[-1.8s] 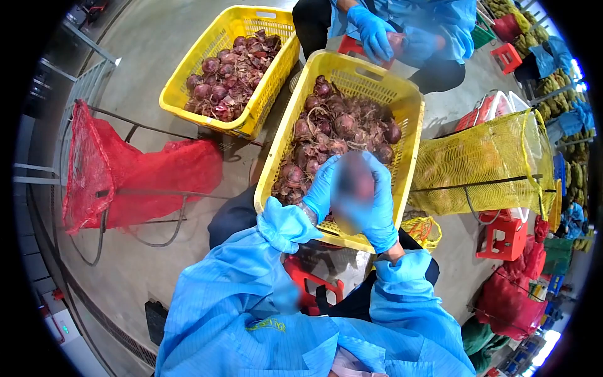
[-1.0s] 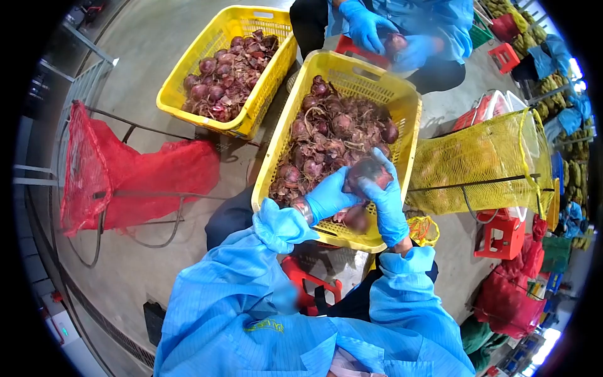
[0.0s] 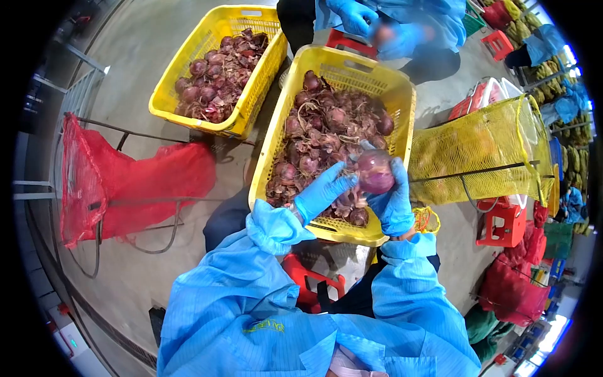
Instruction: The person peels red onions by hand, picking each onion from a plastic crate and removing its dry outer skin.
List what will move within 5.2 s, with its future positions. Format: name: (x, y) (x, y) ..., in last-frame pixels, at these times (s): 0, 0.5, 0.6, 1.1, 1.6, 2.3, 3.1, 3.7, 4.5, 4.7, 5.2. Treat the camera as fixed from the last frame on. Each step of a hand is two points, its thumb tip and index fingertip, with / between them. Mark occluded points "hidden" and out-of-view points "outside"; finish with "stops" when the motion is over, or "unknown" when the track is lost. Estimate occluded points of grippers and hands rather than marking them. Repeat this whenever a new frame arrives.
large red onion: (375, 172) (374, 165) (372, 167) (363, 174) (362, 175) (545, 185) hidden hidden hidden hidden hidden
oblong red onion: (358, 217) (358, 217) (358, 217) (358, 217) (358, 217) (358, 217) (354, 196) (358, 172) (344, 171) (350, 175) (374, 167)
piece of onion skin: hidden hidden hidden hidden hidden (329, 155) (310, 141) hidden hidden hidden hidden
left hand: (354, 175)/(357, 167) (346, 169)/(345, 169) (344, 171)/(340, 176) (362, 179)/(359, 162) (361, 181)/(355, 168) (324, 155)/(326, 143) (303, 138)/(311, 129) (347, 174)/(339, 161) (332, 161)/(337, 150) (328, 160)/(334, 152) (357, 174)/(360, 161)
right hand: (396, 160)/(370, 147) (358, 182)/(374, 142) (352, 182)/(377, 143) (354, 188)/(372, 145) (351, 190)/(371, 148) (548, 189)/(542, 175) (353, 219)/(360, 213) (355, 192)/(366, 146) (335, 186)/(352, 156) (348, 177)/(353, 157) (381, 156)/(373, 152)

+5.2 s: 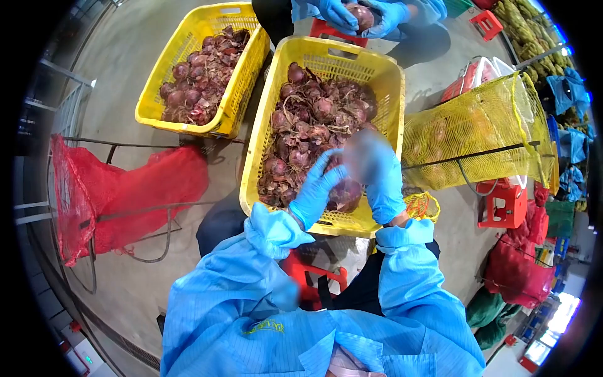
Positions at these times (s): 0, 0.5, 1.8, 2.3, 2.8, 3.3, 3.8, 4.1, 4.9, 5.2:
oblong red onion: (362, 157) (334, 158) (350, 171) (339, 172) (528, 189) hidden hidden hidden hidden hidden
small red onion: hidden hidden hidden hidden hidden hidden hidden hidden (369, 170) (356, 199)
left hand: (345, 166)/(347, 151) (315, 150)/(321, 137) (325, 152)/(334, 139) (319, 146)/(322, 146) (309, 140)/(311, 140) (282, 137)/(288, 131) (264, 125)/(273, 114) (265, 125)/(275, 114) (331, 172)/(313, 131) (370, 213)/(352, 176)
right hand: (369, 145)/(360, 142) (322, 173)/(334, 141) (371, 148)/(346, 149) (358, 151)/(333, 151) (550, 202)/(533, 161) (444, 156)/(435, 138) (311, 204)/(312, 197) (298, 174)/(291, 168) (387, 163)/(367, 159) (376, 194)/(356, 191)

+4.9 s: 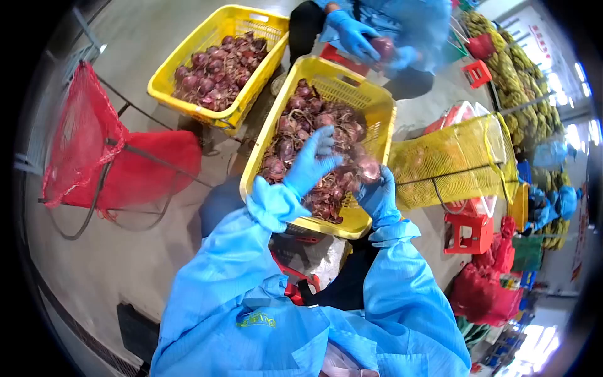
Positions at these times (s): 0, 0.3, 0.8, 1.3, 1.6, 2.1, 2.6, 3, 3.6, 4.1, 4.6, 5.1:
small red onion: (367, 170) (357, 188) (376, 197) (386, 197) (390, 199) (389, 200) (380, 200) (358, 185) hidden hidden hidden hidden
round red onion: hidden hidden hidden hidden hidden hidden hidden hidden hidden hidden (319, 158) (345, 162)
left hand: (341, 163)/(330, 130) (370, 198)/(357, 169) (375, 182)/(375, 170) (376, 189)/(380, 173) (394, 210)/(391, 177) (386, 205)/(387, 175) (385, 204)/(383, 179) (348, 185)/(348, 173) (272, 108)/(284, 104) (299, 117)/(310, 111) (294, 121)/(297, 117) (348, 164)/(349, 144)
right hand: (381, 166)/(366, 161) (372, 187)/(357, 183) (394, 191)/(381, 187) (405, 184)/(391, 179) (404, 193)/(385, 183) (406, 199)/(392, 189) (394, 196)/(374, 184) (383, 191)/(366, 180) (374, 163)/(370, 157) (297, 177)/(289, 168) (314, 173)/(320, 143) (334, 177)/(353, 146)

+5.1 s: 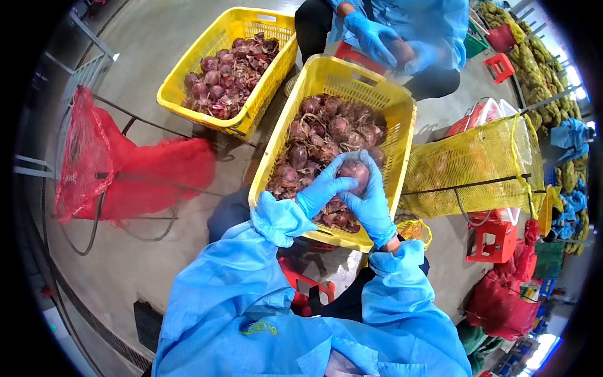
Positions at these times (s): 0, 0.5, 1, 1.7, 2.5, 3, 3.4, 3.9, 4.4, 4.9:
round red onion: (353, 176) (349, 178) (352, 173) (362, 188) (344, 171) (352, 168) (358, 161) (359, 169) (340, 158) (355, 163)
left hand: (355, 180)/(359, 156) (348, 171)/(354, 159) (347, 174)/(354, 152) (359, 187)/(370, 162) (324, 140)/(335, 147) (330, 142)/(341, 153) (334, 159)/(333, 162) (343, 154)/(356, 157) (332, 149)/(334, 141) (363, 176)/(358, 145)
right hand: (341, 193)/(363, 158) (341, 189)/(360, 158) (345, 189)/(364, 151) (395, 158)/(388, 155) (345, 195)/(373, 157) (366, 176)/(356, 157) (384, 164)/(369, 152) (364, 177)/(376, 147) (369, 172)/(372, 171) (343, 189)/(367, 145)

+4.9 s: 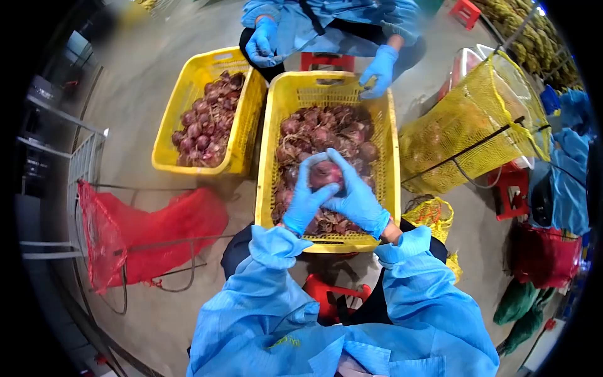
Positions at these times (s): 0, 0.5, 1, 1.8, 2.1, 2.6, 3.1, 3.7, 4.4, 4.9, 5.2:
round red onion: (326, 176) (330, 180) (327, 184) (322, 187) (327, 182) (322, 183) (300, 176) (202, 144) hidden hidden hidden
left hand: (336, 186)/(324, 157) (324, 183)/(329, 160) (320, 187)/(325, 163) (320, 180)/(324, 164) (323, 185)/(327, 162) (310, 179)/(318, 162) (276, 171)/(291, 156) (194, 154)/(202, 140) (241, 150)/(255, 141) (243, 147)/(260, 138) unknown
right hand: (323, 204)/(333, 154) (324, 199)/(337, 155) (321, 200)/(332, 156) (317, 205)/(327, 161) (323, 202)/(331, 160) (311, 200)/(317, 177) (318, 204)/(318, 169) (320, 206)/(312, 183) (338, 197)/(341, 182) (318, 193)/(316, 188) (329, 188)/(318, 180)

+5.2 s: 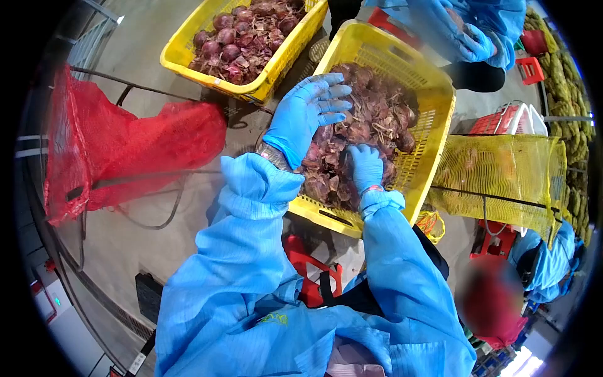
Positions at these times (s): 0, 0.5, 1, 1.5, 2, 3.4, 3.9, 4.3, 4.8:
pale red onion: hidden (406, 154) (388, 160) (392, 160) (392, 152) (390, 171) (360, 239) (337, 266) (300, 237)
right hand: (359, 161)/(352, 147) (418, 160)/(406, 142) (429, 163)/(427, 144) (409, 170)/(410, 154) (410, 164)/(411, 143) (405, 185)/(411, 160) (372, 251)/(378, 237) (414, 290)/(437, 277) (423, 267)/(429, 261)

